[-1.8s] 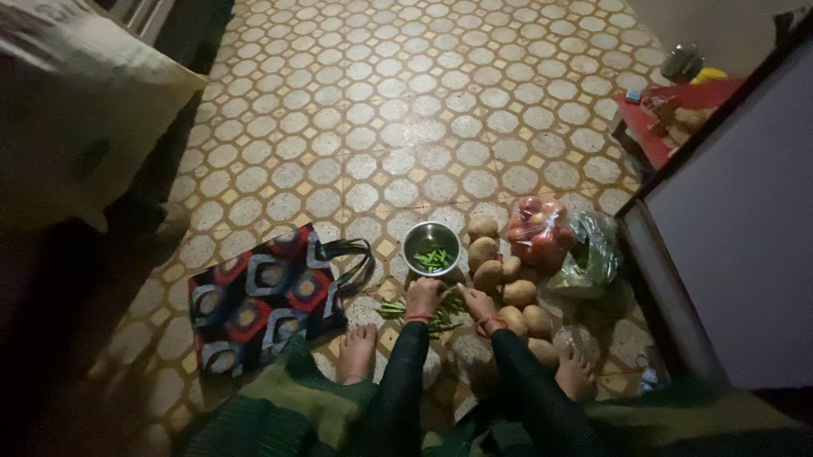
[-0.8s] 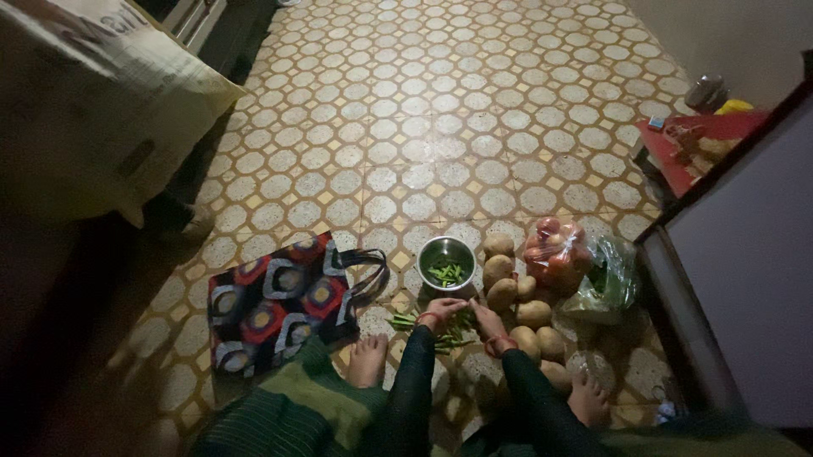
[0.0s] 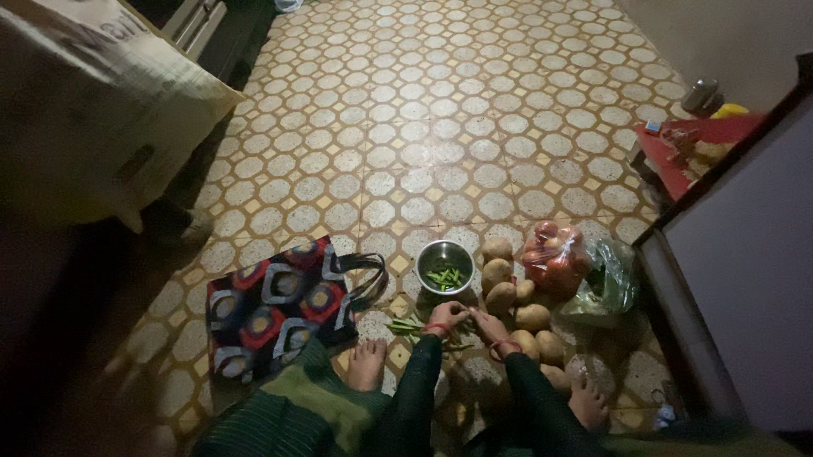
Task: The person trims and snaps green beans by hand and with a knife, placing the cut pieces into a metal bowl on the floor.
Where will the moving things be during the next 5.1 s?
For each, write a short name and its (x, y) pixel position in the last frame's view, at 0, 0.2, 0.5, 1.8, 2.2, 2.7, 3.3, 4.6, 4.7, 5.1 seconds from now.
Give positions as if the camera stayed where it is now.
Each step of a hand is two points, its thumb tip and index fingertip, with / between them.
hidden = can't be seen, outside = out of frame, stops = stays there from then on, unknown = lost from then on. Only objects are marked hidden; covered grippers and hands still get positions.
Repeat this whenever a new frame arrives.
small kitchen knife: (467, 308) (467, 307) (466, 306) (471, 307) (467, 309) (449, 291) (445, 292) (493, 295) (495, 294) (487, 296)
green bean: (464, 314) (463, 312) (464, 311) (472, 303) (473, 307) (458, 297) (454, 297) hidden hidden hidden
left hand: (474, 310)/(468, 306) (474, 309)/(468, 306) (473, 312)/(467, 307) (381, 351)/(381, 338) (473, 311)/(467, 305) (460, 308)/(466, 293) (453, 307)/(462, 294) (429, 311)/(431, 315) (432, 314)/(431, 318) (447, 320)/(435, 314)
right hand: (466, 302)/(462, 306) (469, 302)/(465, 309) (469, 304)/(466, 318) (472, 301)/(467, 314) (464, 303)/(459, 318) (460, 300)/(458, 314) (452, 299)/(449, 318) (500, 293)/(492, 316) (500, 292)/(493, 315) (490, 295)/(487, 316)

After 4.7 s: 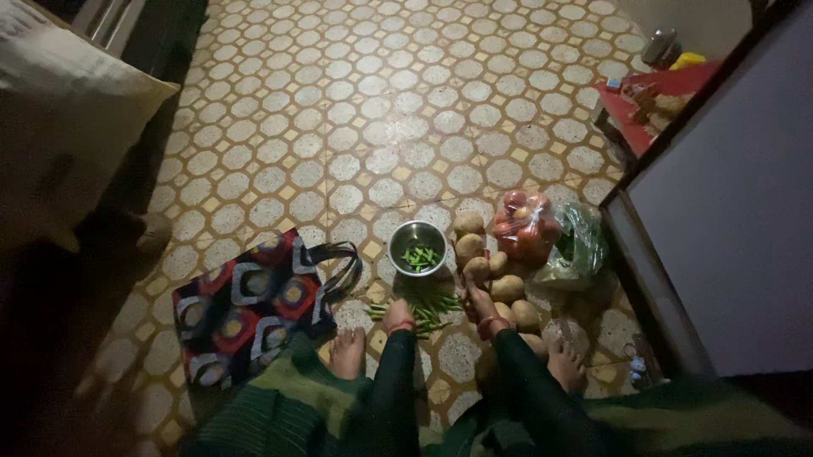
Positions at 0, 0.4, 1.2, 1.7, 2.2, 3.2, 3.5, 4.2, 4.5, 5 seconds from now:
small kitchen knife: (464, 275) (457, 278) (449, 284) (450, 284) (455, 280) (455, 278) (453, 274) (433, 280) (438, 283) (454, 284)
green bean: hidden (416, 295) (438, 292) (438, 294) (416, 279) (439, 282) (438, 282) (423, 274) (411, 275) (427, 279)
left hand: (406, 301)/(405, 305) (420, 306)/(409, 301) (446, 291)/(447, 289) (444, 294)/(439, 291) (411, 268)/(410, 268) (357, 349)/(357, 329) (359, 343)/(360, 331) stops
right hand: (468, 273)/(464, 296) (459, 276)/(459, 298) (446, 281)/(447, 289) (446, 282)/(449, 287) (449, 284)/(447, 289) (456, 272)/(447, 287) (457, 270)/(446, 288) (440, 275)/(443, 301) (445, 279)/(444, 303) (452, 280)/(450, 301)

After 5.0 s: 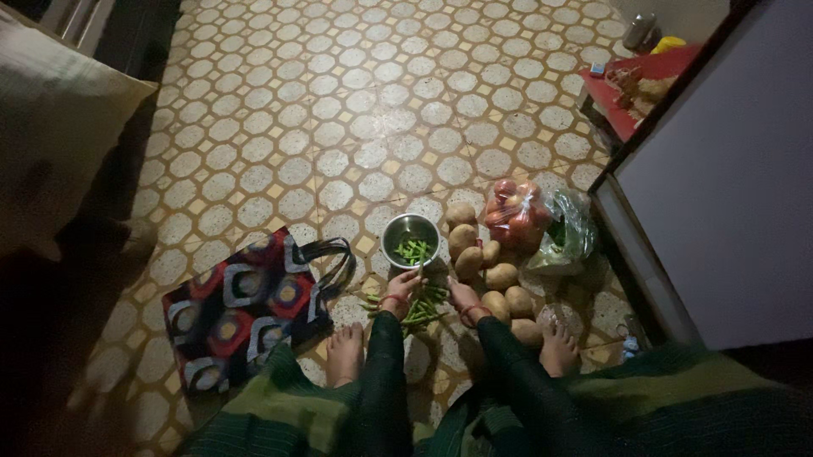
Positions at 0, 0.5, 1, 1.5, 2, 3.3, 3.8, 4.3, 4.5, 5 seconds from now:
small kitchen knife: (447, 275) (431, 284) (417, 280) (417, 282) (448, 273) (448, 271) (450, 270) (449, 273) (448, 270) (443, 216)
green bean: (420, 272) (439, 277) (423, 280) (424, 282) (406, 262) hidden hidden hidden hidden hidden
green bean: hidden hidden hidden hidden hidden (425, 290) (445, 284) (442, 285) (442, 283) (435, 229)
left hand: (357, 338)/(356, 327) (355, 338)/(355, 329) (372, 327)/(374, 312) (425, 294)/(434, 277) (412, 264)/(414, 253) (423, 282)/(424, 282) (446, 279)/(447, 282) (445, 279)/(447, 288) (445, 278)/(446, 286) (431, 226)/(436, 233)
right hand: (445, 271)/(444, 292) (428, 279)/(429, 296) (427, 283)/(432, 298) (425, 284)/(428, 298) (450, 277)/(456, 297) (450, 278)/(453, 295) (451, 269)/(450, 289) (445, 273)/(444, 287) (446, 271)/(448, 289) (445, 219)/(439, 233)

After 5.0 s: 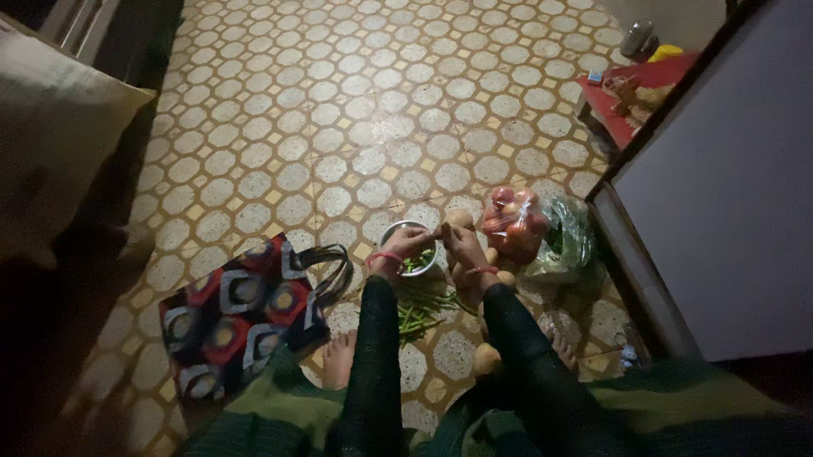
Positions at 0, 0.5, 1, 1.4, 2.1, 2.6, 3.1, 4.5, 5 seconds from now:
small kitchen knife: (442, 222) (435, 213) (438, 240) (446, 231) (453, 220) (457, 220) (456, 226) (436, 236) (433, 233)
left hand: (430, 233)/(435, 239) (431, 236)/(434, 241) (414, 220)/(415, 214) (428, 227)/(424, 225) (437, 230)/(437, 231) (440, 233)/(432, 228) (421, 226)/(415, 225) (431, 238)/(426, 242) (430, 238)/(425, 240)
right hand: (444, 225)/(439, 239) (443, 225)/(436, 241) (435, 250)/(439, 239) (445, 239)/(434, 243) (450, 241)/(442, 253) (454, 242)/(442, 254) (452, 247)/(447, 269) (440, 240)/(431, 253) (434, 237)/(428, 260)

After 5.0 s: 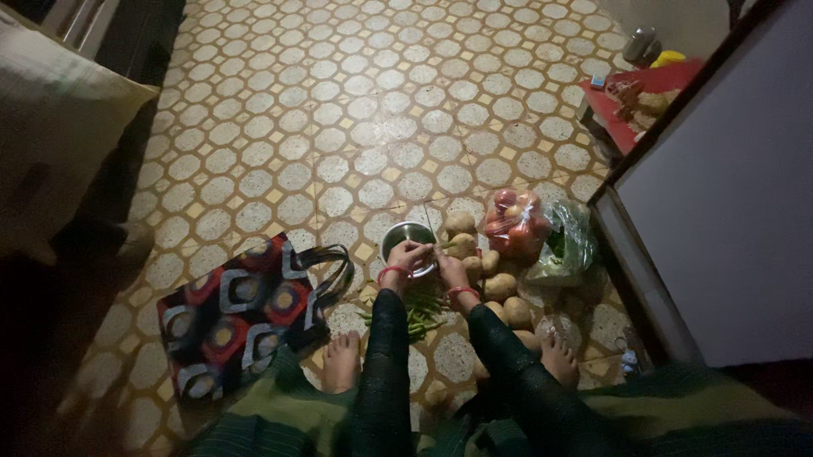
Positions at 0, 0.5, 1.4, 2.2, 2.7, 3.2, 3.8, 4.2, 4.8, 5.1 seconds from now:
small kitchen knife: (434, 237) (389, 241) (438, 219) (446, 221) (456, 224) (454, 256) (445, 247) (445, 250) (456, 263) (461, 271)
green bean: (441, 246) (418, 256) hidden hidden hidden hidden hidden hidden hidden hidden
green bean: hidden hidden hidden hidden (466, 303) (447, 291) (440, 264) (440, 266) (425, 264) (423, 265)
left hand: (431, 243)/(426, 245) (409, 260)/(420, 252) (357, 340)/(356, 324) (413, 262)/(396, 259) (473, 311)/(474, 307) (459, 295)/(455, 290) (447, 262)/(450, 258) (446, 265)/(449, 262) (433, 258)/(425, 254) (418, 254)/(412, 250)
right hand: (435, 242)/(429, 265) (416, 261)/(405, 271) (454, 233)/(446, 258) (456, 245)/(452, 254) (464, 243)/(459, 257) (461, 261)/(461, 265) (445, 251)/(450, 265) (444, 254)/(447, 267) (451, 266)/(454, 274) (463, 265)/(454, 291)

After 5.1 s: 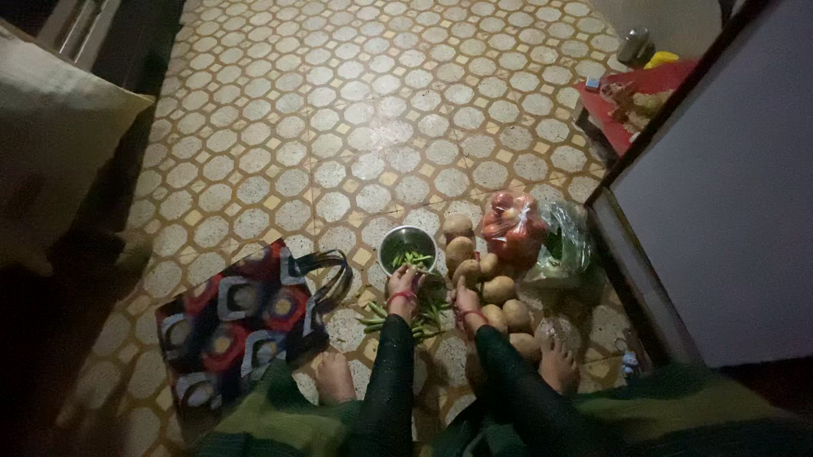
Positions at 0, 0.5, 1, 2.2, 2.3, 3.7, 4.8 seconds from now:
green bean: (420, 270) (434, 277) (436, 277) (431, 274) (424, 270) hidden hidden
left hand: (415, 259)/(410, 255) (433, 265)/(428, 261) (436, 265)/(425, 262) (428, 262)/(423, 257) (424, 262)/(420, 254) (434, 312)/(433, 311) (424, 312)/(425, 308)

